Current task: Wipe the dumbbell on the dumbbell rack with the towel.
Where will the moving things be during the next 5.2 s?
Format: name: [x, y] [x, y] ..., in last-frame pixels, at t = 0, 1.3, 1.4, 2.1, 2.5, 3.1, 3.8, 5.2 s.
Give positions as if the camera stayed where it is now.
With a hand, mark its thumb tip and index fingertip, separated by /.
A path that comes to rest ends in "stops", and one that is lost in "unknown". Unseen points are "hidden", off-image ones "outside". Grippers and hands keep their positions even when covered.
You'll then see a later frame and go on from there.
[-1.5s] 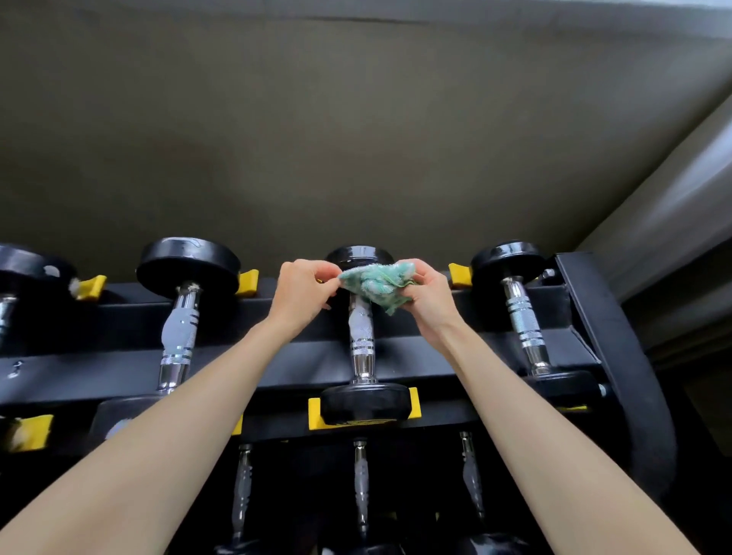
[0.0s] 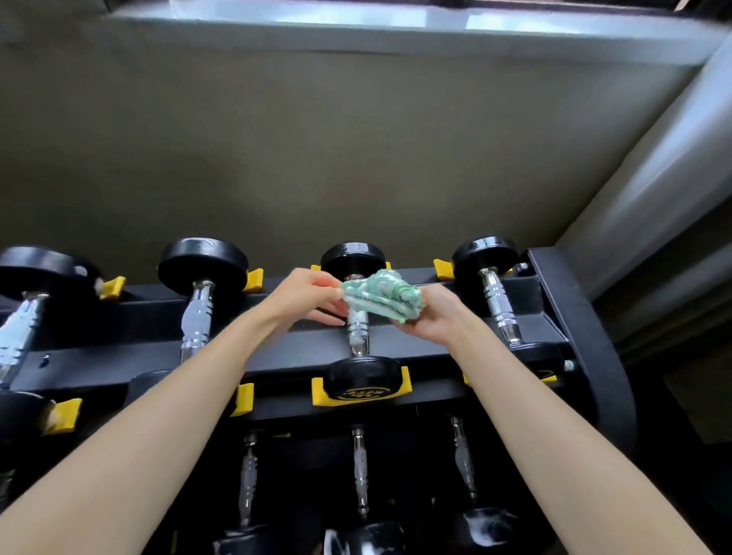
green and white towel: [383, 295] [396, 269] [395, 268] [397, 257] [367, 262] [367, 286] [374, 331] [386, 286]
left hand: [343, 295]/[352, 297] [394, 260]/[384, 253] [378, 251]/[375, 237] [356, 236]/[346, 242] [347, 279]/[348, 271] [334, 294]/[340, 290] [332, 339]/[344, 330] [319, 286]/[347, 282]
right hand: [407, 303]/[391, 296] [410, 253]/[394, 252] [411, 255]/[399, 253] [410, 249]/[391, 242] [369, 267]/[364, 250] [371, 299]/[367, 276] [377, 338]/[371, 324] [379, 297]/[376, 284]

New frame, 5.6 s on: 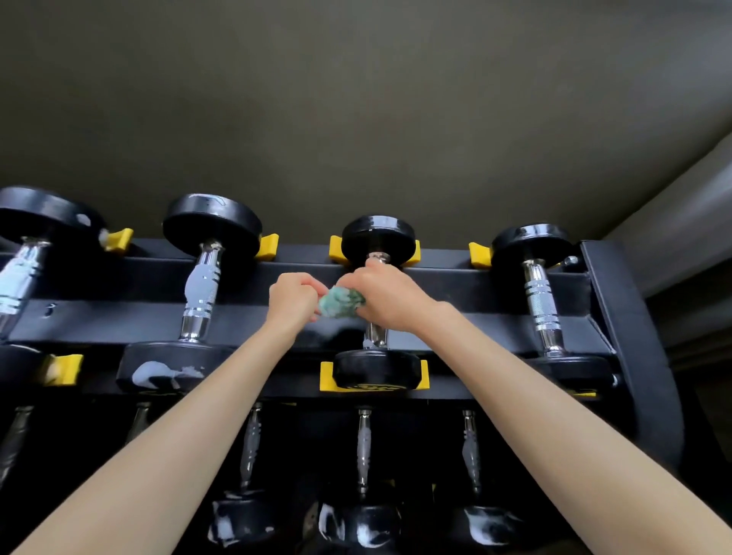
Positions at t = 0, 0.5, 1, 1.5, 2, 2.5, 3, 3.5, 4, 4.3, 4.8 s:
green and white towel: [341, 302] [355, 329] [445, 318] [390, 332] [422, 268] [391, 324] [382, 323] [313, 301] [276, 362] [244, 378] [165, 372]
left hand: [300, 294]/[326, 292] [301, 301]/[331, 300] [327, 300]/[355, 299] [339, 320]/[357, 316] [315, 295]/[337, 293] [315, 310]/[336, 303] [319, 306]/[341, 297] [284, 310]/[283, 313] [120, 317]/[152, 313] [134, 344]/[141, 354] [106, 354]/[143, 343]
right hand: [357, 303]/[342, 290] [370, 339]/[374, 334] [448, 320]/[435, 314] [390, 340]/[388, 331] [429, 271]/[421, 255] [404, 345]/[381, 316] [386, 326]/[367, 318] [329, 297]/[305, 281] [272, 365]/[286, 337] [242, 391]/[266, 350] [154, 390]/[178, 345]

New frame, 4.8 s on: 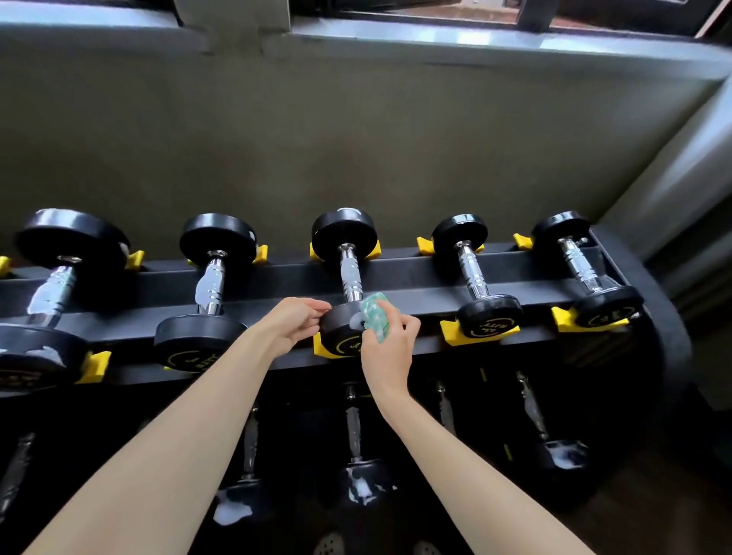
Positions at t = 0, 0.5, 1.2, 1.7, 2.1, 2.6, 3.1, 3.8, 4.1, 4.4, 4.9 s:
green and white towel: [374, 316] [329, 302] [377, 240] [397, 223] [388, 217] [381, 215] [313, 209] [344, 205] [364, 215] [367, 235] [367, 270]
left hand: [310, 319]/[330, 311] [275, 301]/[286, 306] [354, 224]/[358, 218] [380, 229]/[404, 230] [303, 214]/[320, 199] [296, 241]/[313, 226] [268, 240]/[274, 226] [329, 227]/[332, 222] [328, 222]/[330, 221] [323, 233]/[330, 232] [333, 270]/[336, 271]
right hand: [372, 327]/[377, 298] [341, 304]/[335, 289] [380, 257]/[392, 228] [396, 218]/[383, 213] [395, 211]/[392, 209] [379, 221]/[380, 206] [322, 222]/[315, 204] [346, 194]/[334, 196] [364, 221]/[367, 202] [367, 245]/[373, 225] [365, 277]/[365, 257]

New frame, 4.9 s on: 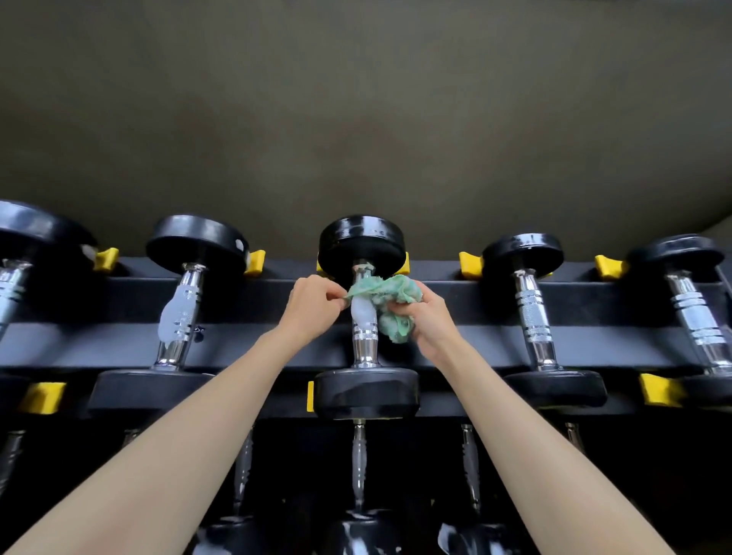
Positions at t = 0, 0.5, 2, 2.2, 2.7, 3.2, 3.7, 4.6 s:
green and white towel: [388, 301] [392, 328] [409, 294] [415, 279] [361, 306] [369, 329] [422, 294] [371, 357]
left hand: [342, 297]/[348, 297] [338, 337]/[347, 343] [412, 250]/[423, 248] [331, 255]/[352, 241] [298, 300]/[313, 288] [307, 300]/[322, 290] [312, 279]/[331, 267] [280, 296]/[303, 291]
right hand: [384, 310]/[386, 285] [391, 344]/[388, 325] [424, 259]/[394, 267] [419, 277]/[414, 260] [368, 300]/[348, 297] [379, 319]/[355, 346] [427, 287]/[397, 288] [361, 334]/[363, 342]

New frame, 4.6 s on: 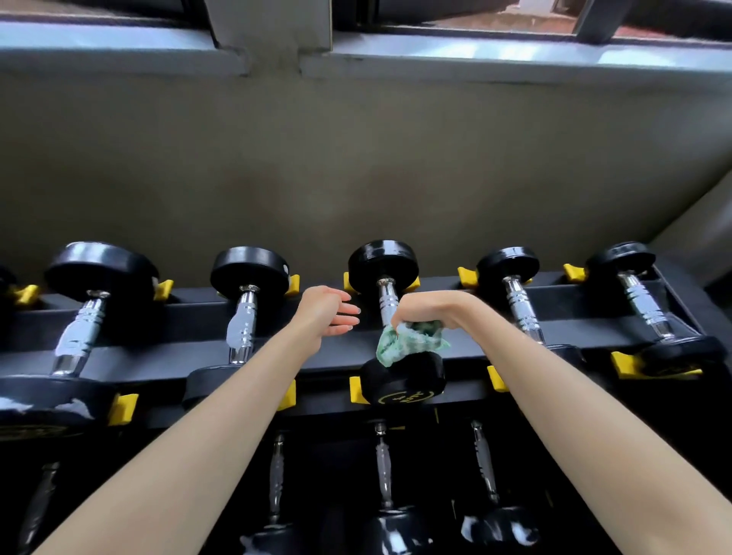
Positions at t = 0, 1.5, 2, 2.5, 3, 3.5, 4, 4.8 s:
green and white towel: [409, 340] [303, 343] [251, 374] [251, 297] [236, 285] [258, 302] [259, 315] [260, 337]
left hand: [333, 301]/[349, 297] [173, 357]/[191, 356] [179, 360]/[187, 361] [230, 308]/[239, 288] [205, 278]/[195, 274] [211, 298]/[227, 300] [237, 305]/[236, 321] [233, 324]/[234, 333]
right hand: [399, 325]/[404, 327] [316, 335]/[303, 331] [266, 364]/[259, 368] [260, 292]/[237, 281] [279, 279]/[252, 276] [289, 309]/[270, 312] [255, 308]/[253, 311] [259, 328]/[244, 334]

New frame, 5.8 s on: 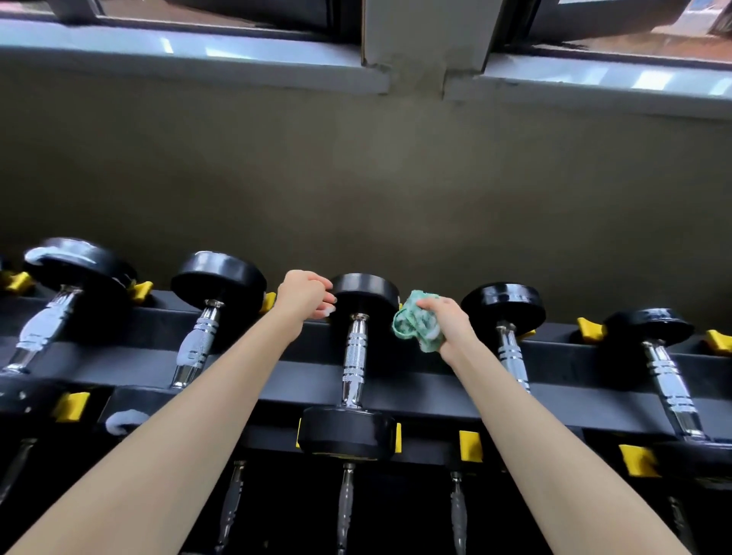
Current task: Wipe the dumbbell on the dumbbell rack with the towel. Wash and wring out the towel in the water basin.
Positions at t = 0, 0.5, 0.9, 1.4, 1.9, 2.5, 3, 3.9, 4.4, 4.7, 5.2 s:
green and white towel: [417, 320] [407, 309] [370, 316] [350, 389] [418, 387] hidden hidden hidden outside outside hidden
left hand: [309, 295]/[332, 289] [305, 304]/[322, 290] [301, 318]/[318, 303] [298, 351]/[313, 342] [370, 341]/[391, 327] unknown
right hand: [414, 303]/[419, 302] [403, 296]/[405, 293] [366, 308]/[352, 296] [340, 397]/[326, 384] [426, 359]/[408, 374] unknown

